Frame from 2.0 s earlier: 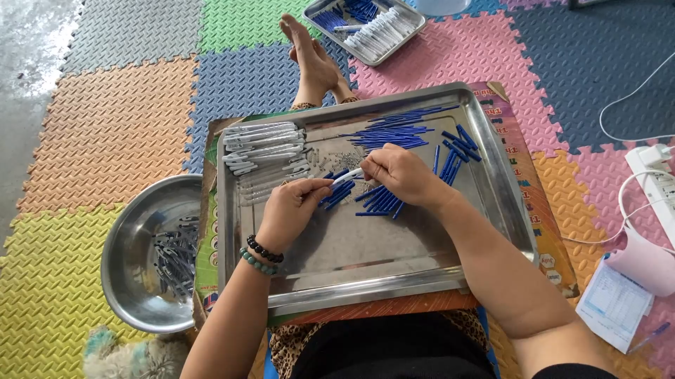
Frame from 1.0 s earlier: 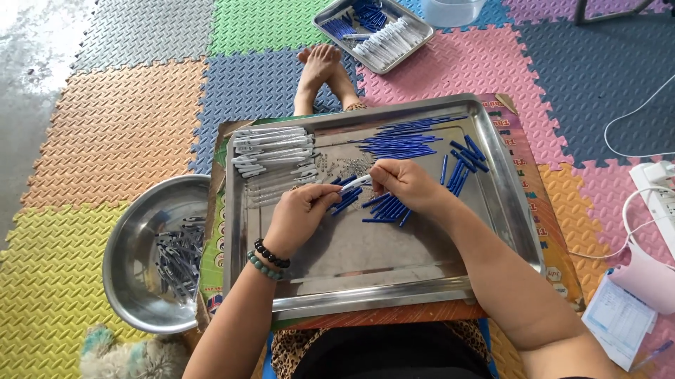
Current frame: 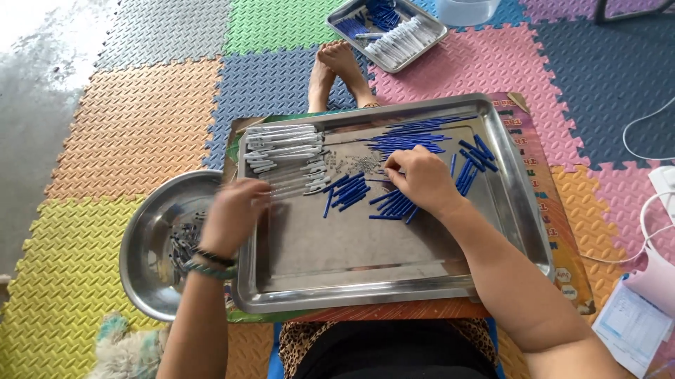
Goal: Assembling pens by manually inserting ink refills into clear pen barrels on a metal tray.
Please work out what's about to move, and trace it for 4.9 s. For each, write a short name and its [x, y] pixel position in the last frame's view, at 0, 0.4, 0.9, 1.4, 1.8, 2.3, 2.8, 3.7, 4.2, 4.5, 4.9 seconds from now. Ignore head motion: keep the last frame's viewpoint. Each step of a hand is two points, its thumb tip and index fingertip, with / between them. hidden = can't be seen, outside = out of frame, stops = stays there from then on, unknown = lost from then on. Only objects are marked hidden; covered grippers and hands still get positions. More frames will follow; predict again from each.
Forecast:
clear pen barrel with white clip: hidden hidden [300, 192] [349, 179] [350, 183] [340, 178] [341, 181] [329, 180] [342, 190] [339, 188] [344, 181]
short blue pen tube: hidden hidden hidden hidden hidden hidden hidden hidden [372, 153] [373, 155] [367, 166]
thin blue ink refill: hidden hidden hidden hidden hidden [377, 181] [369, 168] hidden hidden hidden hidden
left hand: [266, 203]/[272, 187] [289, 198]/[289, 188] [292, 201]/[289, 193] [340, 192]/[346, 182] [336, 194]/[345, 184] [329, 193]/[335, 184] [330, 195]/[336, 186] [325, 189]/[330, 179] [339, 199]/[346, 191] [337, 198]/[342, 188] [333, 197]/[340, 185]
right hand: [388, 172]/[389, 170] [396, 144]/[394, 141] [419, 125]/[416, 121] [376, 160]/[375, 156] [371, 170]/[368, 165] [388, 179]/[388, 177] [379, 168]/[374, 165] [373, 202]/[375, 198] [382, 159]/[365, 143] [383, 161]/[366, 143] [375, 166]/[367, 160]

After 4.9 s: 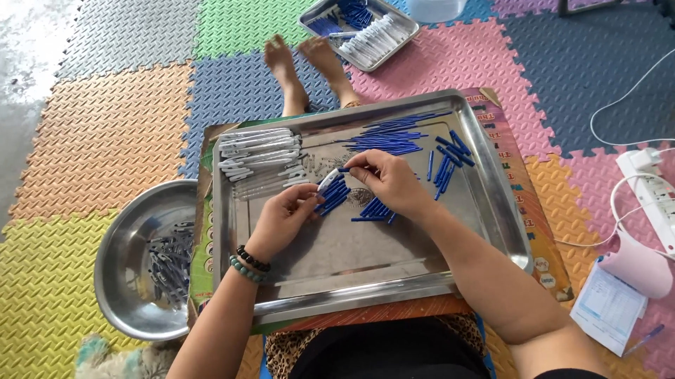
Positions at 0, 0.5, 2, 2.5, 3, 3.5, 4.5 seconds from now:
clear pen barrel with white clip: [324, 185] [333, 193] [328, 190] [328, 190] [329, 195] [329, 194] [147, 225]
left hand: [313, 202]/[320, 190] [320, 211]/[328, 198] [313, 201]/[321, 191] [311, 200]/[320, 192] [314, 202]/[322, 195] [314, 202]/[322, 195] [150, 240]/[149, 233]
right hand: [353, 170]/[345, 164] [349, 176]/[349, 169] [360, 173]/[353, 173] [360, 177]/[354, 174] [352, 184]/[347, 182] [351, 182]/[350, 188] [351, 173]/[354, 169]

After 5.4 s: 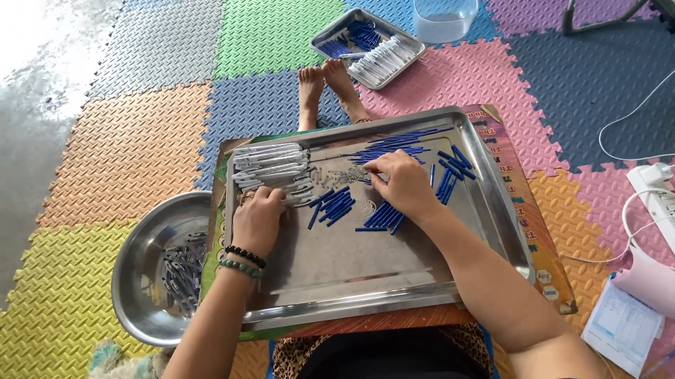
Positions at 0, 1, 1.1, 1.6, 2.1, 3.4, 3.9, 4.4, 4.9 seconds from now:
clear pen barrel with white clip: [287, 199] [329, 185] [331, 189] [335, 195] [323, 192] [337, 199] [316, 198] [320, 204] [329, 205]
thin blue ink refill: hidden hidden hidden hidden [373, 183] [349, 189] hidden hidden hidden
left hand: [283, 210]/[282, 199] [330, 202]/[330, 185] [331, 206]/[331, 189] [328, 206]/[330, 191] [320, 204]/[322, 189] [328, 211]/[333, 196] [316, 196]/[315, 182] [320, 202]/[303, 160] [330, 212]/[324, 172]
right hand: [369, 175]/[363, 166] [367, 162]/[367, 159] [364, 168]/[362, 164] [352, 182]/[350, 178] [384, 184]/[384, 183] [350, 187]/[343, 182] [395, 200]/[393, 198] [379, 173]/[367, 150] [374, 161]/[371, 145]

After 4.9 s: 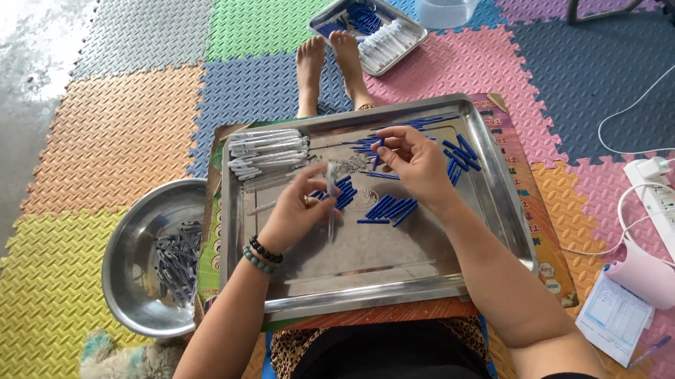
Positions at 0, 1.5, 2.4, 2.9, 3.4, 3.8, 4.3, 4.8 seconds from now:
clear pen barrel with white clip: [331, 196] [337, 186] [340, 190] [210, 180] hidden hidden hidden hidden
clear pen barrel with white clip: hidden hidden hidden [285, 199] [285, 199] [287, 191] [331, 175] [333, 178]
short blue pen tube: [378, 154] [361, 172] hidden hidden hidden hidden hidden hidden
left hand: [332, 203]/[326, 162] [328, 196]/[334, 186] [332, 199]/[336, 184] [210, 193]/[208, 180] [226, 204]/[233, 192] [275, 205]/[283, 196] [326, 194]/[329, 179] [327, 197]/[331, 182]
right hand: [379, 150]/[377, 134] [370, 168]/[365, 166] [361, 178]/[354, 177] [375, 165]/[373, 166] [363, 171]/[365, 167] [367, 166]/[367, 164] [370, 173]/[371, 170] [368, 153]/[365, 153]

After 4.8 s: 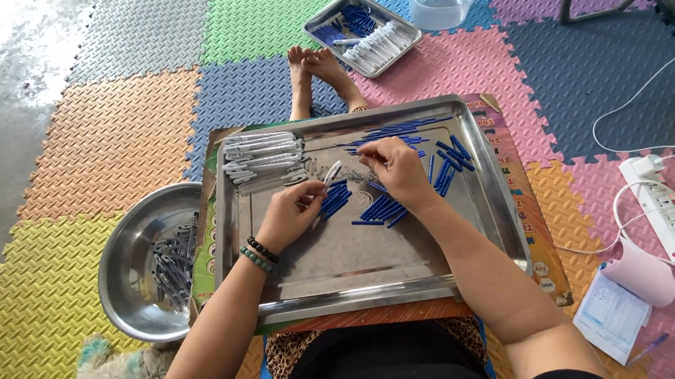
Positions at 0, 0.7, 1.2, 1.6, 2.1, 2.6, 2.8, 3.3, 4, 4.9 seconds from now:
clear pen barrel with white clip: [327, 180] [334, 186] [335, 186] [323, 178] [330, 185] [336, 189] [338, 188] [320, 175] [300, 178] [321, 183]
thin blue ink refill: hidden hidden hidden [373, 185] [364, 165] [359, 173] [356, 174] hidden hidden hidden
left hand: [321, 199]/[325, 184] [322, 205]/[328, 190] [322, 205]/[330, 189] [320, 200]/[321, 181] [323, 206]/[328, 187] [322, 209]/[329, 191] [324, 209]/[332, 191] [318, 198]/[319, 179] [305, 185]/[294, 162] [320, 193]/[320, 178]
right hand: [361, 154]/[358, 154] [354, 170]/[350, 165] [353, 171]/[345, 159] [382, 189]/[383, 186] [374, 165]/[369, 163] [363, 166]/[363, 161] [359, 170]/[358, 166] [359, 154]/[355, 125] [344, 185]/[342, 181] [361, 153]/[355, 150]

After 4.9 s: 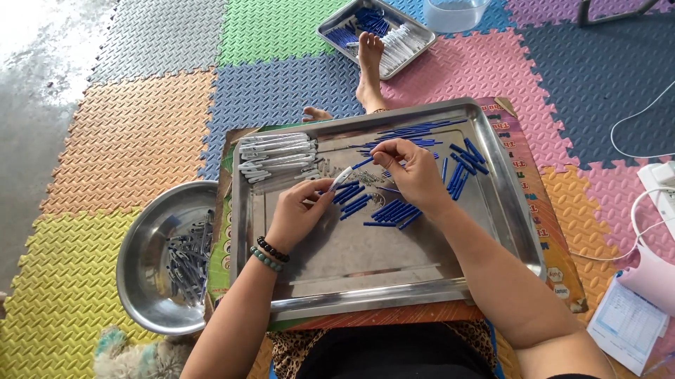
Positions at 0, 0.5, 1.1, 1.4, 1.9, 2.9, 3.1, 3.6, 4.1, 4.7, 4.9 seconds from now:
clear pen barrel with white clip: [335, 183] [336, 184] [336, 185] [337, 185] [340, 184] [346, 189] stops
left hand: [334, 193]/[335, 179] [332, 192]/[335, 180] [329, 193]/[332, 185] [328, 191]/[331, 185] [332, 193]/[336, 184] [335, 197]/[341, 190] stops
right hand: [376, 154]/[370, 152] [373, 160]/[370, 160] [369, 167]/[368, 172] [370, 168]/[369, 175] [373, 165]/[369, 167] [370, 173]/[371, 183] [371, 180]/[369, 182] [370, 182]/[371, 181] [368, 187]/[368, 183] [364, 183]/[365, 180] [362, 183]/[364, 180]

